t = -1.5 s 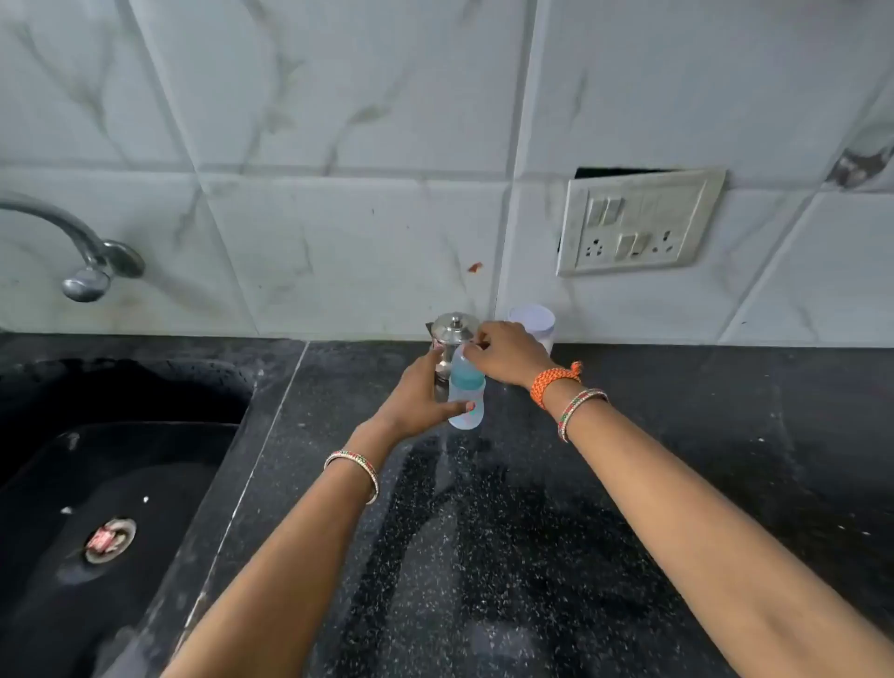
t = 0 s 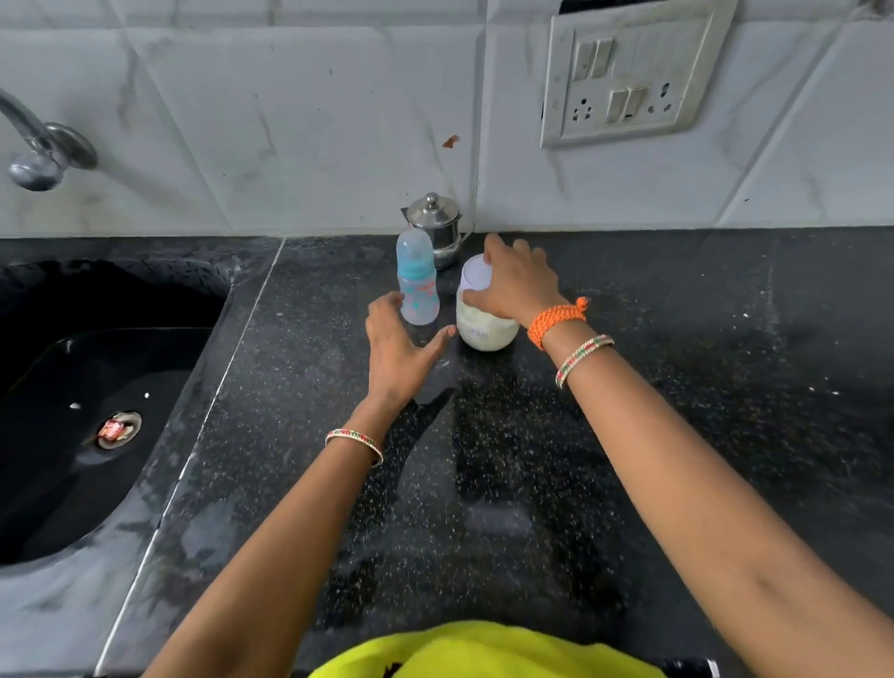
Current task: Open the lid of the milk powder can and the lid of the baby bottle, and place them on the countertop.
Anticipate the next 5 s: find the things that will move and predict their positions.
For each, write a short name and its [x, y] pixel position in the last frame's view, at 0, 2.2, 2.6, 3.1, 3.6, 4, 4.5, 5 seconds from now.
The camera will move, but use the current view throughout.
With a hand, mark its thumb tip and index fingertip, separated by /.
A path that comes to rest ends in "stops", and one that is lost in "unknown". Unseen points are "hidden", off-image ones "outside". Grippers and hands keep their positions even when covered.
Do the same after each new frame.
translucent baby bottle: [419, 298] [419, 298] [419, 298] [419, 298] [419, 298] [419, 298] [416, 294] [379, 381]
clear dome bottle cap: [413, 246] [413, 246] [413, 246] [413, 246] [413, 246] [413, 246] [410, 238] [364, 310]
teal bottle ring with nipple: [415, 267] [415, 267] [415, 267] [415, 267] [415, 267] [415, 267] [409, 265] [369, 347]
clear milk powder jar: [486, 319] [463, 361] [463, 362] [486, 339] [480, 319] stops
round lavender jar lid: [485, 274] [447, 315] [449, 316] [464, 337] [482, 362] [488, 408] [500, 409] [500, 409]
left hand: [454, 329]/[403, 297] [480, 354]/[454, 310] [479, 352]/[451, 305] [503, 363]/[468, 296] [448, 357]/[440, 314] [441, 364]/[451, 337] [410, 305]/[389, 270] [403, 357]/[390, 336]
right hand: [462, 296]/[490, 257] [446, 330]/[445, 301] [442, 337]/[430, 299] unknown

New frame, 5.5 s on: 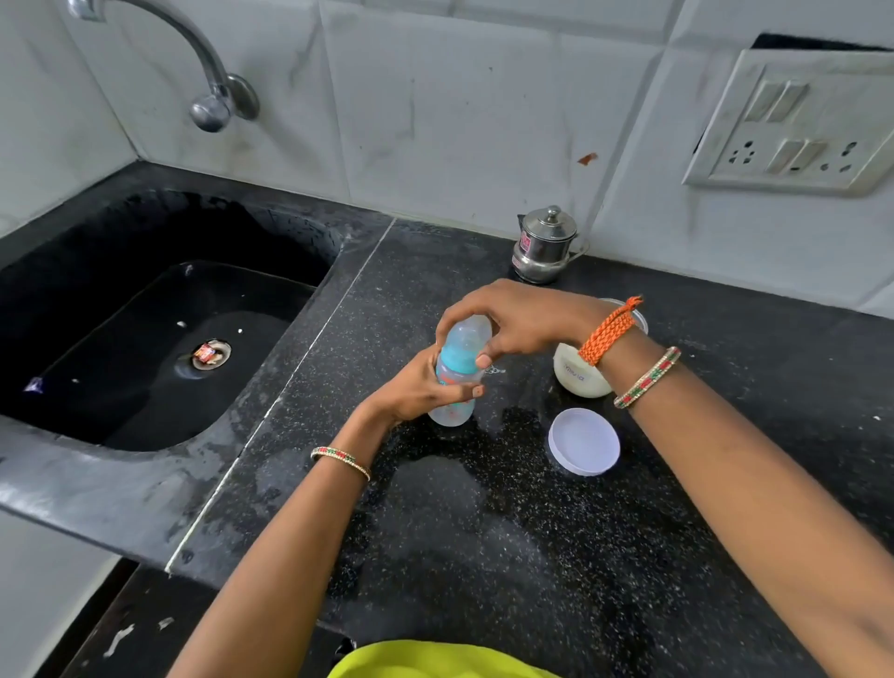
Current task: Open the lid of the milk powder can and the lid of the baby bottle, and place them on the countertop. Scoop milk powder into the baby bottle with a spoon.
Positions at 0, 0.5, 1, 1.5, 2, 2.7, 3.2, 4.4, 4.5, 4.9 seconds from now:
translucent baby bottle: [454, 396] [459, 400] [457, 402] [461, 409] [469, 404] [467, 406] [453, 376] [459, 367] stops
clear dome bottle cap: [469, 334] [464, 337] [498, 303] hidden hidden hidden [492, 344] stops
teal bottle ring with nipple: [460, 359] [464, 366] [459, 361] [457, 368] [478, 368] [468, 370] [507, 324] [510, 400] stops
left hand: [477, 392]/[482, 366] [483, 399]/[484, 363] [481, 407]/[474, 369] [480, 407]/[479, 381] [486, 414]/[488, 384] [482, 410]/[484, 383] [487, 394]/[465, 350] [568, 335]/[574, 306] [568, 337]/[572, 306] [553, 345]/[567, 322]
right hand: [478, 369]/[439, 347] [438, 347]/[467, 338] [504, 315]/[502, 280] [427, 345]/[481, 342] [493, 387]/[447, 369] [474, 380]/[448, 372] [494, 344]/[515, 304] [640, 316]/[642, 308] [645, 315]/[644, 306] [622, 321]/[620, 321]

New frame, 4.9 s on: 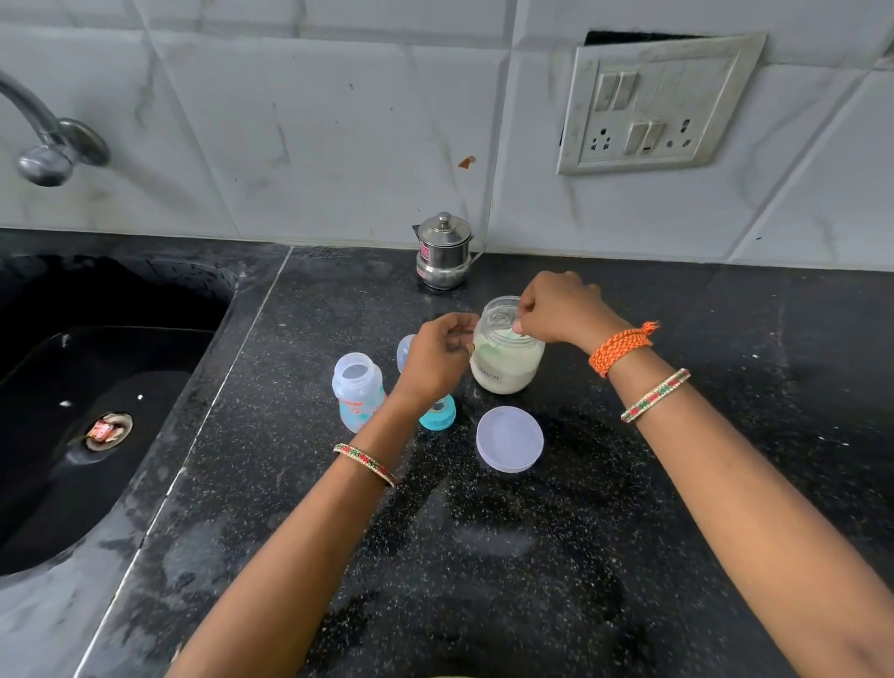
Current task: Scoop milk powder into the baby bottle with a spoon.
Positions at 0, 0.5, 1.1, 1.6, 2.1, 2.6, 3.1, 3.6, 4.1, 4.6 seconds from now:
pale green measuring spoon: [510, 333] [520, 322] [527, 322] [526, 302] [373, 339] [357, 373] [357, 375] [359, 377] [376, 338] [525, 311]
left hand: [462, 352]/[473, 325] [451, 349]/[464, 318] [433, 330]/[448, 294] [397, 321]/[410, 282] [321, 411]/[312, 353] [374, 413]/[349, 375] [378, 413]/[358, 373] [379, 415]/[360, 376] [379, 415]/[360, 376] [462, 379]/[438, 316]
right hand: [520, 316]/[520, 316] [550, 305]/[553, 323] [558, 305]/[554, 317] [558, 292]/[557, 312] [407, 314]/[401, 324] [389, 367]/[379, 362] [403, 374]/[384, 370] [410, 377]/[387, 368] [422, 327]/[399, 318] [551, 296]/[543, 293]

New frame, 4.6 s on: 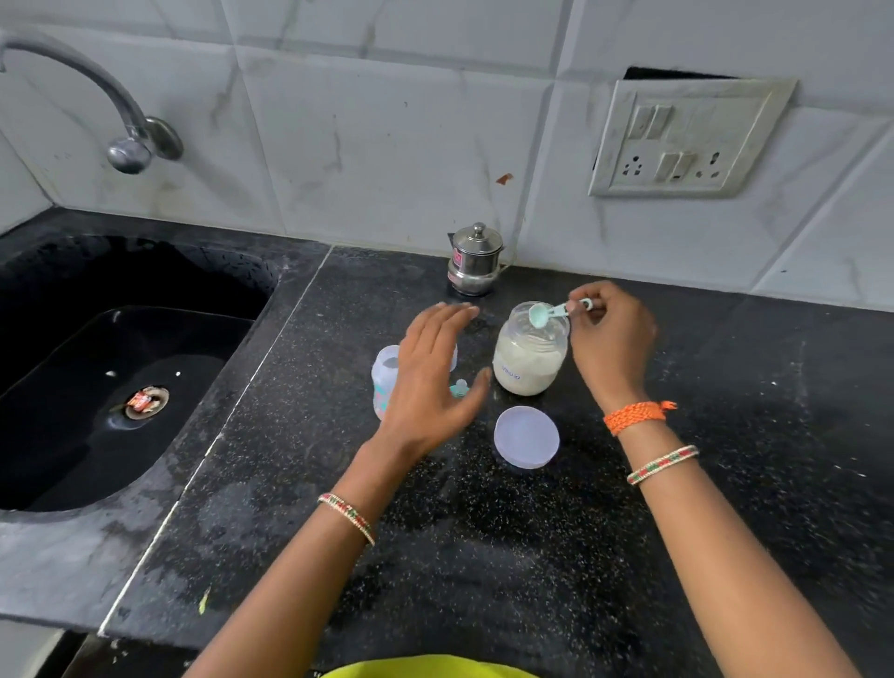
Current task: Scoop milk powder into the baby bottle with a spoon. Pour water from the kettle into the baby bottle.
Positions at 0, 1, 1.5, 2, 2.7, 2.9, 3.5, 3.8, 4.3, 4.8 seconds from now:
translucent baby bottle: [386, 382] [386, 382] [386, 382] [386, 382] [382, 393] [382, 359] [399, 353] [400, 354] [402, 360] [403, 365]
pale green measuring spoon: [550, 313] [532, 332] [532, 332] [532, 332] hidden hidden hidden hidden hidden hidden
small steel kettle: [475, 260] [475, 260] [472, 255] [479, 244] [455, 309] [459, 309] [474, 297] [477, 295] [481, 288] [479, 287]
left hand: [489, 368]/[471, 309] [462, 265]/[467, 224] [399, 248]/[399, 226] [357, 296]/[367, 256] [413, 389]/[401, 363] [413, 348]/[404, 323] [424, 334]/[421, 316] [425, 334]/[422, 318] [428, 339]/[425, 324] [430, 344]/[426, 333]
right hand: [575, 302]/[568, 298] [543, 267]/[535, 266] [486, 263]/[507, 260] [503, 250]/[532, 244] [483, 286]/[511, 284] [485, 284]/[517, 279] [482, 266]/[518, 253] [481, 265]/[513, 250] stops

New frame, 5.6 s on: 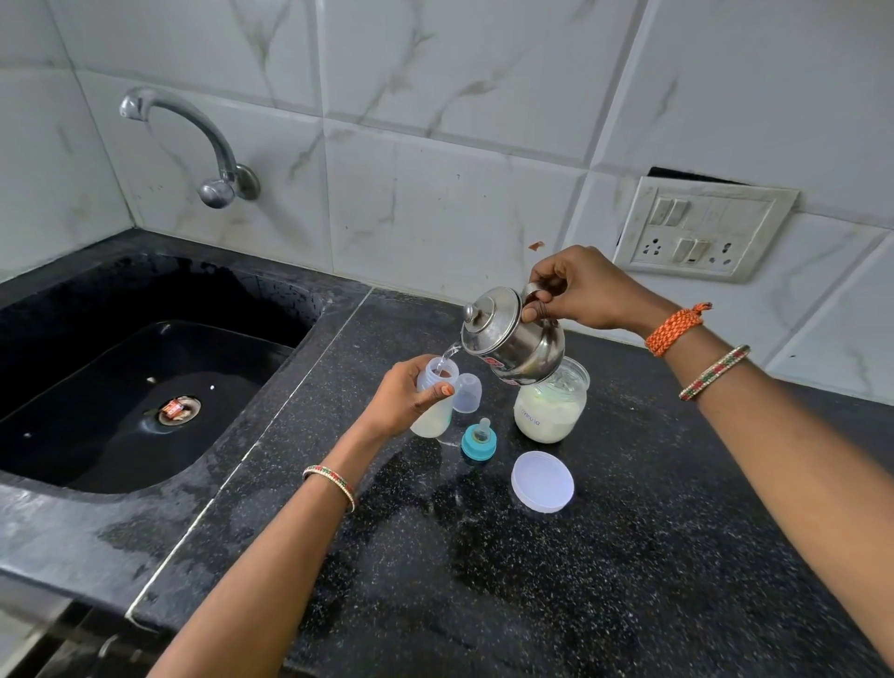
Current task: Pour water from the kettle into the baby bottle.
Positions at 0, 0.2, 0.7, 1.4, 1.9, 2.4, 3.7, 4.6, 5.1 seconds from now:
translucent baby bottle: [434, 398] [434, 399] [435, 401] [431, 403] [432, 403] [431, 405] [429, 421] [437, 363] [436, 328]
small steel kettle: [513, 337] [512, 339] [512, 338] [506, 348] [509, 347] [513, 344] [491, 388] [514, 323] [514, 284]
left hand: [461, 381]/[456, 375] [459, 381]/[455, 375] [460, 382]/[456, 378] [452, 385]/[451, 378] [453, 383]/[454, 377] [452, 387]/[451, 379] [452, 400]/[448, 394] [446, 374]/[447, 354] [437, 332]/[452, 324]
right hand: [519, 317]/[548, 305] [518, 319]/[547, 309] [519, 317]/[545, 308] [514, 327]/[538, 320] [518, 328]/[543, 319] [523, 323]/[545, 316] [520, 376]/[545, 376] [540, 299]/[558, 298] [537, 249]/[565, 250]

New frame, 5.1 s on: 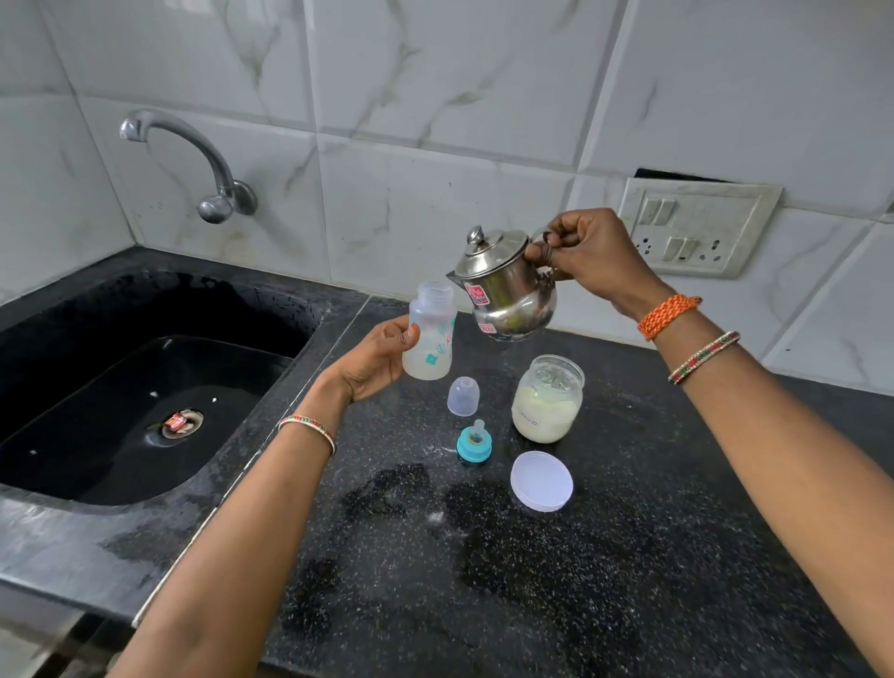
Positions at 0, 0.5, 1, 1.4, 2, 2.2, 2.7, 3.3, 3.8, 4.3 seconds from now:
translucent baby bottle: [430, 333] [428, 345] [427, 351] [428, 354] [426, 361] [426, 363] [425, 363] [428, 392] [433, 424] [433, 424]
small steel kettle: [504, 287] [506, 293] [509, 287] [512, 283] [512, 284] [513, 286] [513, 287] [495, 348] [504, 340] [504, 300]
left hand: [431, 336]/[446, 328] [433, 348]/[444, 332] [431, 356]/[443, 340] [432, 359]/[443, 341] [429, 364]/[442, 348] [430, 367]/[442, 350] [429, 368]/[441, 350] [439, 403]/[441, 376] [410, 389]/[439, 352] [482, 301]/[484, 287]
right hand: [525, 252]/[552, 253] [515, 265]/[538, 258] [515, 261]/[535, 251] [518, 257]/[536, 245] [518, 259]/[535, 248] [518, 260]/[534, 247] [522, 259]/[545, 253] [528, 332]/[546, 335] [532, 329]/[550, 331] [528, 297]/[539, 293]

